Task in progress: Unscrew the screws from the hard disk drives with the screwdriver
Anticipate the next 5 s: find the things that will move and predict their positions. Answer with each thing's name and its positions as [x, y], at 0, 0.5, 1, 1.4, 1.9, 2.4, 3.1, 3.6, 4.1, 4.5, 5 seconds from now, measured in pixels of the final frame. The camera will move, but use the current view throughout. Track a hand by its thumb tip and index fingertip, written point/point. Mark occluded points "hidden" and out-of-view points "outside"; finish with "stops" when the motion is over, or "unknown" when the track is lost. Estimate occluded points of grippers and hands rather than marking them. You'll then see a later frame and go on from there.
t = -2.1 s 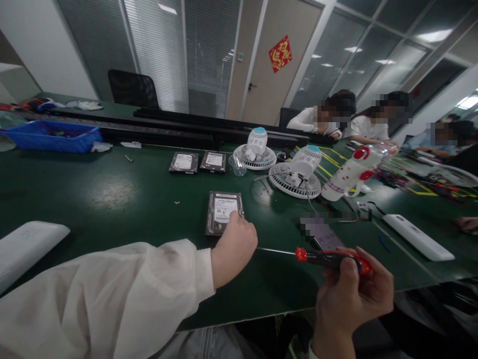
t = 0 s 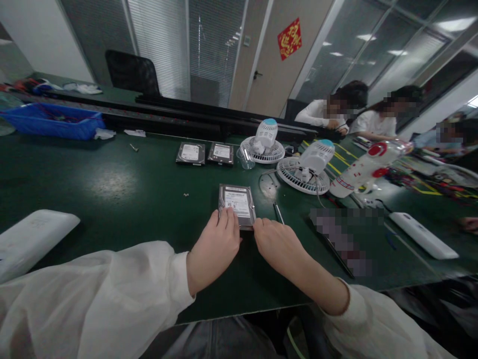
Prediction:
red and black screwdriver: [282, 220] [282, 220] [282, 220] [282, 220] [282, 220] [282, 220] [282, 220] [282, 220] [306, 234] [284, 187] [283, 178]
hard disk drive with white label: [237, 206] [237, 206] [238, 208] [238, 210] [237, 207] [237, 208] [236, 206] [237, 207] [234, 221] [229, 226] [229, 225]
tiny silver screw: hidden [253, 227] [226, 213] [206, 202] [183, 189] [183, 191] [179, 192] hidden hidden hidden hidden
left hand: [238, 234]/[237, 214] [233, 233]/[237, 216] [236, 234]/[238, 215] [241, 237]/[243, 219] [243, 236]/[243, 218] [244, 236]/[244, 219] [243, 234]/[243, 217] [245, 230]/[247, 212] [243, 250]/[243, 227] [236, 254]/[239, 233] [238, 258]/[254, 236]
right hand: [260, 229]/[258, 232] [258, 230]/[257, 234] [262, 217]/[265, 223] [204, 193]/[209, 196] [187, 188]/[186, 192] [187, 192]/[186, 193] [224, 174]/[216, 176] [313, 270]/[280, 257] [309, 249]/[321, 229] [287, 184]/[289, 161] [273, 174]/[291, 148]

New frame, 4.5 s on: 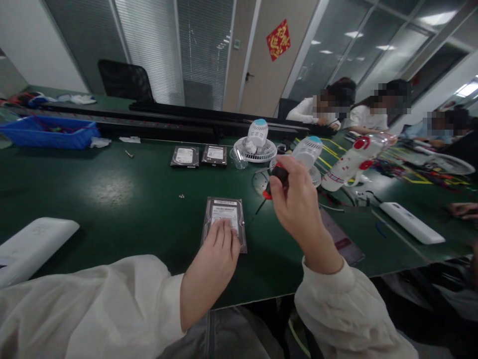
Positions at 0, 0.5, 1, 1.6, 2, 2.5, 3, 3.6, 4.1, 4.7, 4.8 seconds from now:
red and black screwdriver: [273, 183] [273, 175] [285, 176] [280, 182] [278, 182] [278, 182] [278, 181] [257, 176] [262, 176] [267, 180] [267, 179]
left hand: [232, 249]/[234, 230] [234, 253]/[248, 231] [248, 261]/[247, 225] stops
right hand: [273, 179]/[273, 158] [262, 171]/[276, 146] [283, 165]/[309, 140] [278, 170]/[298, 144] [277, 172]/[296, 146] [276, 171]/[296, 145] [275, 169]/[294, 147] [257, 161]/[252, 141] [269, 158]/[261, 144] [264, 159]/[265, 143] [270, 160]/[263, 135]

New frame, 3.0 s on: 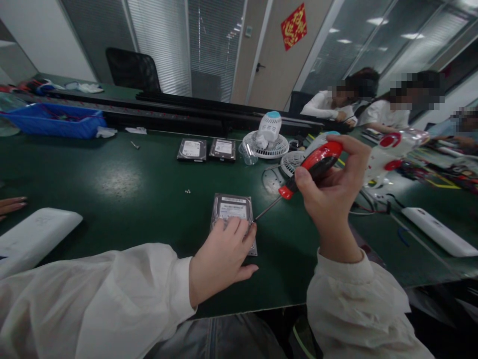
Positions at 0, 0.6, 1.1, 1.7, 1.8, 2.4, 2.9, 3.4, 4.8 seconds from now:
red and black screwdriver: [298, 179] [275, 174] [281, 174] [285, 178] [285, 177] [281, 179] stops
right hand: [295, 166]/[321, 140] [276, 156]/[271, 132] [292, 152]/[281, 136] [284, 154]/[286, 135] [293, 155]/[285, 125] [279, 157]/[291, 120] [295, 158]/[305, 123] [291, 158]/[296, 122] [288, 160]/[300, 128]

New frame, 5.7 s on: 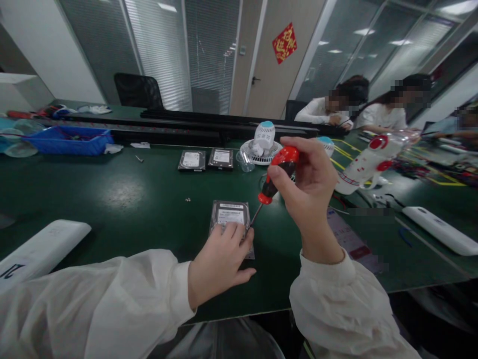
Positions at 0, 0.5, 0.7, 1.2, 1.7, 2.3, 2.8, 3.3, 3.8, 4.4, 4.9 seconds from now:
right hand: [269, 170]/[280, 140] [268, 166]/[279, 136] [280, 164]/[281, 131] [285, 163]/[291, 128] [279, 167]/[282, 138] [269, 168]/[282, 140] [270, 168]/[281, 140] [272, 166]/[282, 139] [281, 166]/[284, 142] [267, 171]/[279, 139] [270, 169]/[283, 143]

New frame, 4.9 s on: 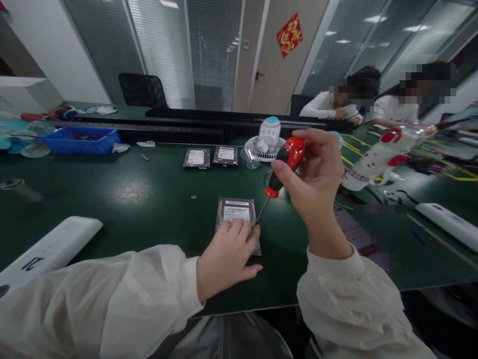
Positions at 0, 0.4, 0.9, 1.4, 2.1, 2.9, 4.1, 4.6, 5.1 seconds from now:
right hand: [278, 165]/[291, 138] [275, 166]/[293, 136] [281, 160]/[292, 132] [279, 159]/[293, 129] [289, 157]/[297, 135] [283, 165]/[296, 139] [280, 162]/[291, 135] [285, 162]/[292, 132] [286, 164]/[292, 133]

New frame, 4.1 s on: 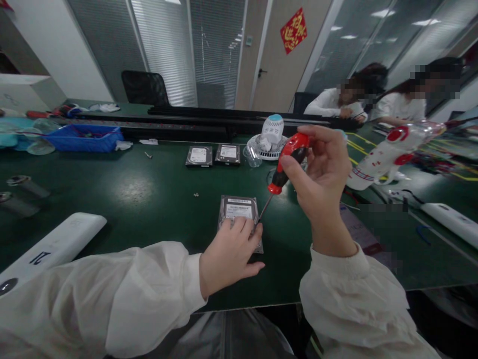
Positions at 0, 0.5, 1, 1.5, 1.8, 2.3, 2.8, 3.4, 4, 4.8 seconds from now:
right hand: [285, 160]/[296, 132] [289, 160]/[297, 129] [291, 161]/[296, 130] [291, 161]/[302, 128] [286, 162]/[300, 135] [289, 159]/[297, 132] [297, 158]/[296, 130] [285, 163]/[296, 131] [281, 163]/[301, 137] [285, 162]/[302, 129]

